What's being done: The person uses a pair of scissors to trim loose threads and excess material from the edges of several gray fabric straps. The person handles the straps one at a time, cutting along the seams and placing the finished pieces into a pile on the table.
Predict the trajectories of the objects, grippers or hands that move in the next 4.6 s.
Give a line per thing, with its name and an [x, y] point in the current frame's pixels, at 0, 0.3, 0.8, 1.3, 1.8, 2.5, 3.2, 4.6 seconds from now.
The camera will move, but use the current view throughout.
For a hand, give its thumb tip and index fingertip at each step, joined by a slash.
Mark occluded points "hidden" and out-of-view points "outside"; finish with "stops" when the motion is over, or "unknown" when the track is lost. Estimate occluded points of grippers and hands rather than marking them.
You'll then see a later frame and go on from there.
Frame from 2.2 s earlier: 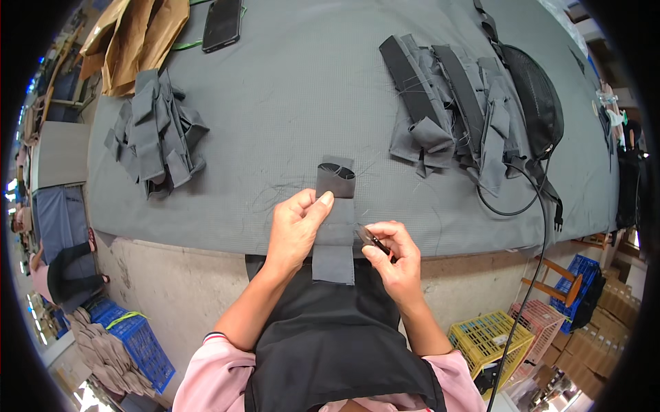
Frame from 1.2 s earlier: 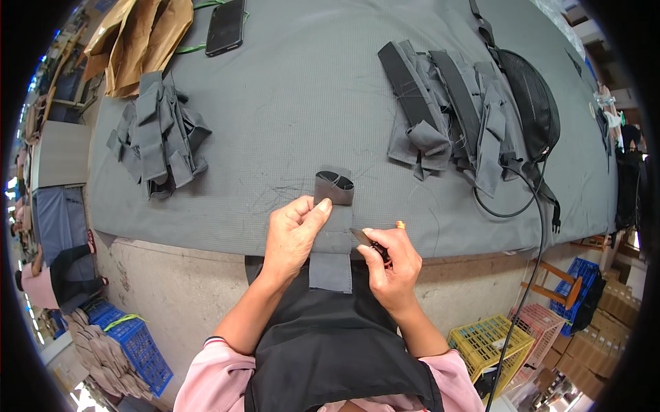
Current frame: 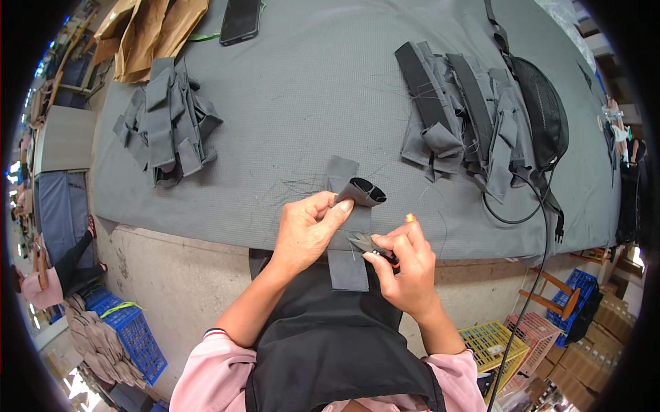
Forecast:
gray fabric strap: [351, 221] [351, 222] [312, 199] [163, 112] stops
gray fabric strap: [427, 99] [427, 99] [427, 99] [427, 99] [403, 100] [394, 93] [343, 165] [326, 238]
thread snip scissors: [371, 248] [368, 247] [393, 245] [439, 121] [433, 130] [448, 151] [382, 207] [360, 221]
left hand: [346, 204]/[345, 216] [347, 204]/[347, 217] [291, 186]/[300, 192] [174, 134]/[159, 121] [423, 218]/[437, 202] [463, 237]/[467, 215] [341, 164]/[342, 130] [321, 176]/[329, 200]
right hand: [369, 253]/[379, 241] [365, 251]/[375, 241] [371, 243]/[381, 224] [427, 125]/[449, 106] [418, 130]/[430, 124] [401, 119]/[407, 108] [377, 194]/[379, 180] [363, 228]/[361, 203]

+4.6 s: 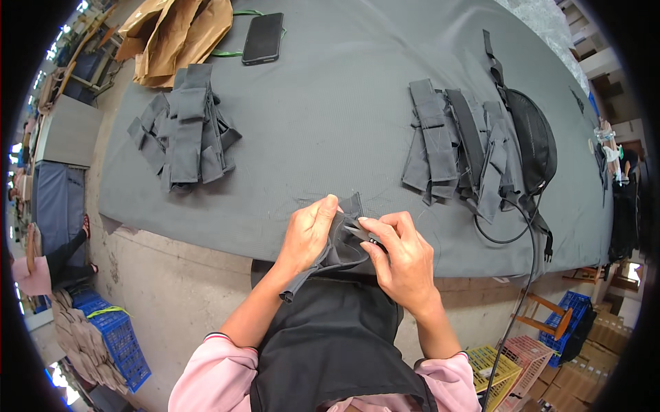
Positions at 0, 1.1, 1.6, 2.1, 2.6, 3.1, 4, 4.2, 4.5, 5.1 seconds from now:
gray fabric strap: [335, 250] [339, 257] [335, 259] [324, 271] [324, 270] [360, 241] [366, 205] [368, 208] [370, 209] [362, 201]
thread snip scissors: [366, 237] [360, 239] [359, 243] [347, 265] [352, 262] [368, 289] [380, 253] [374, 251] [373, 251] [383, 245]
left hand: [332, 195]/[336, 218] [343, 204]/[337, 224] [346, 206]/[342, 240] [352, 220]/[343, 254] [355, 223]/[345, 253] [355, 222]/[354, 218] [348, 250]/[339, 213] [347, 252]/[340, 216] [349, 254]/[344, 219] [350, 246]/[337, 214]
right hand: [368, 244]/[368, 220] [374, 246]/[368, 230] [375, 251]/[372, 239] [366, 261]/[354, 255] [373, 264]/[366, 255] [357, 277]/[355, 261] [382, 261]/[386, 248] [378, 258]/[380, 245] [381, 258]/[383, 246] [387, 253]/[391, 241]

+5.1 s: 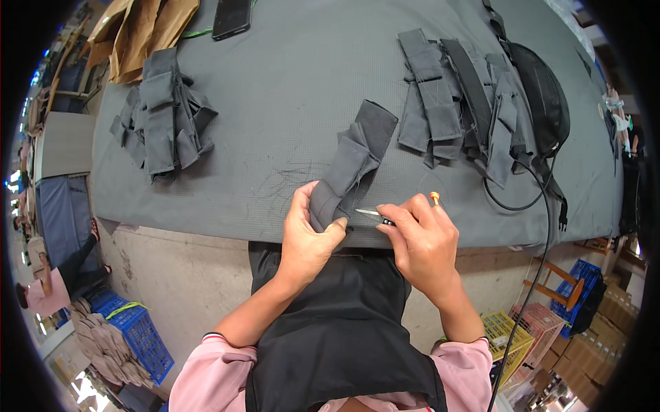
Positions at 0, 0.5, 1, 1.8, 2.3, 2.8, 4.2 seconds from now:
gray fabric strap: [351, 168] [341, 168] [317, 162] [302, 157] [301, 159] [309, 162] [325, 167]
thread snip scissors: [379, 216] [389, 205] [359, 240] [339, 235] [337, 234] [377, 207] [343, 216]
left hand: [344, 219]/[328, 184] [343, 212]/[328, 179] [303, 176]/[341, 168] [279, 164]/[324, 152] [281, 165]/[326, 157] [288, 175]/[329, 171] [311, 192]/[341, 181]
right hand: [385, 225]/[388, 212] [380, 218]/[386, 200] [344, 239]/[348, 222] [343, 237]/[344, 223] [342, 238]/[344, 226] [369, 211]/[376, 195] [352, 222]/[351, 207]

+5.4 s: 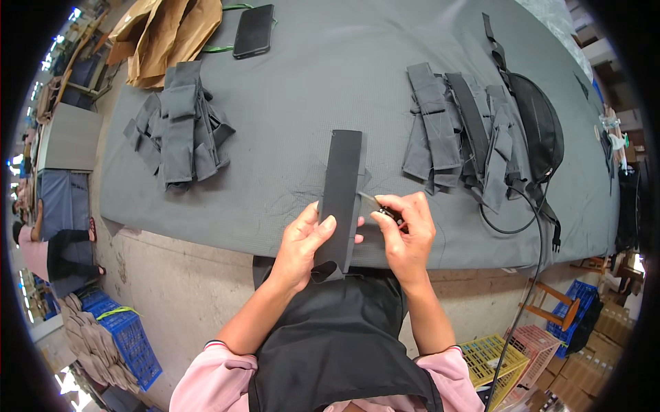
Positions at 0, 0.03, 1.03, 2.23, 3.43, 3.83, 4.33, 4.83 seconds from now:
gray fabric strap: [340, 201] [340, 201] [344, 213] [343, 249] [310, 245] [329, 226] [370, 230] [386, 252]
thread snip scissors: [383, 209] [387, 208] [393, 210] [383, 239] [401, 202] [424, 200] [454, 204] [462, 214]
left hand: [332, 214]/[343, 204] [333, 215]/[342, 202] [337, 230]/[340, 203] [332, 225]/[357, 213] [324, 221]/[357, 180] [358, 187]/[389, 170] [405, 198]/[413, 170] [407, 210]/[422, 185]
right hand: [378, 210]/[383, 198] [380, 208]/[385, 196] [388, 212]/[396, 198] [382, 242]/[387, 228] [386, 202]/[400, 185] [416, 205]/[435, 190] [447, 209]/[467, 191] [455, 217]/[467, 199]

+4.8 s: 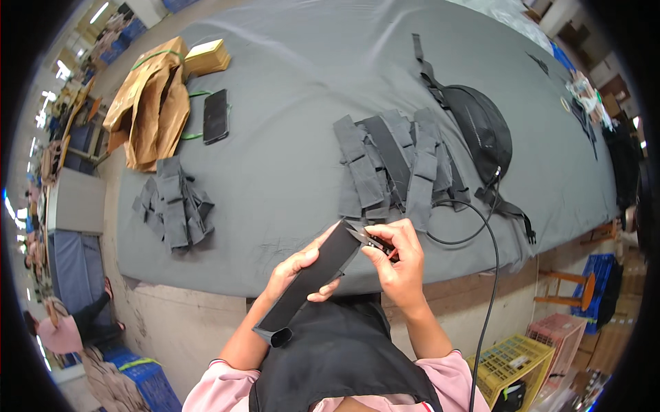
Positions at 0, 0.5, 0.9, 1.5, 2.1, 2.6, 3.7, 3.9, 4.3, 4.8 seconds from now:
gray fabric strap: [311, 280] [298, 284] [293, 283] [300, 272] [304, 262] [300, 258] [304, 256] [308, 257] stops
thread snip scissors: [371, 243] [362, 239] [356, 248] [350, 242] [360, 247] [357, 248] [349, 250] [341, 250] [339, 249] [335, 250]
left hand: [315, 250]/[341, 226] [305, 254]/[331, 235] [306, 251]/[331, 233] [319, 273]/[327, 238] [314, 272]/[320, 239] [310, 266]/[315, 235] [307, 250]/[315, 245] [311, 252]/[320, 245] [313, 253]/[319, 246] [319, 260]/[322, 252]
right hand: [366, 246]/[372, 230] [357, 242]/[359, 227] [353, 244]/[356, 232] [352, 246]/[348, 235] [355, 253]/[356, 242] [358, 254]/[359, 242] [346, 255]/[350, 238] [341, 254]/[341, 239] [340, 253]/[340, 240] [332, 254]/[333, 240]

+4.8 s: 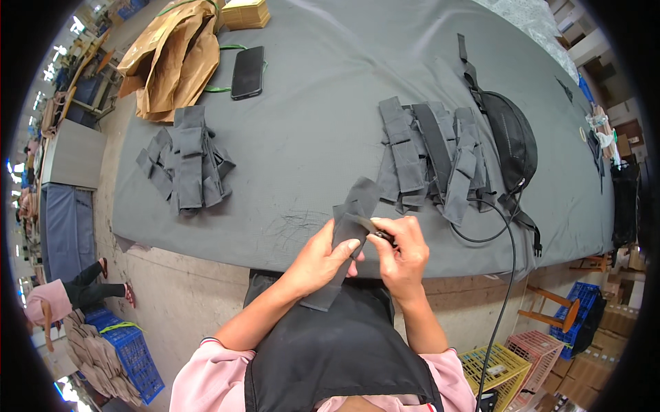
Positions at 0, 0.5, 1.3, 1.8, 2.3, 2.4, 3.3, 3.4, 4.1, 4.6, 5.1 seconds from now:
gray fabric strap: [344, 237] [342, 232] [340, 224] [339, 219] [347, 226] [348, 225] [346, 227] [346, 226] [350, 227] [356, 226] [356, 227]
thread snip scissors: [377, 232] [380, 226] [376, 238] [372, 247] [372, 240] [369, 244] [385, 229] [384, 228] [385, 233] [374, 231] [374, 233]
left hand: [357, 240]/[357, 231] [351, 237]/[350, 221] [337, 227]/[342, 219] [337, 219]/[342, 210] [345, 234]/[338, 213] [345, 235]/[340, 214] [343, 238]/[346, 220] [343, 238]/[346, 221] [347, 237]/[350, 219] [353, 244]/[346, 211] [355, 244]/[345, 213]
right hand: [372, 235]/[379, 221] [355, 229]/[367, 218] [363, 244]/[368, 214] [368, 251]/[373, 239] [366, 241]/[371, 230] [368, 246]/[373, 235] [383, 233]/[392, 219] [383, 232]/[391, 218] [378, 234]/[387, 221] [374, 235]/[377, 217] [373, 239]/[377, 219]

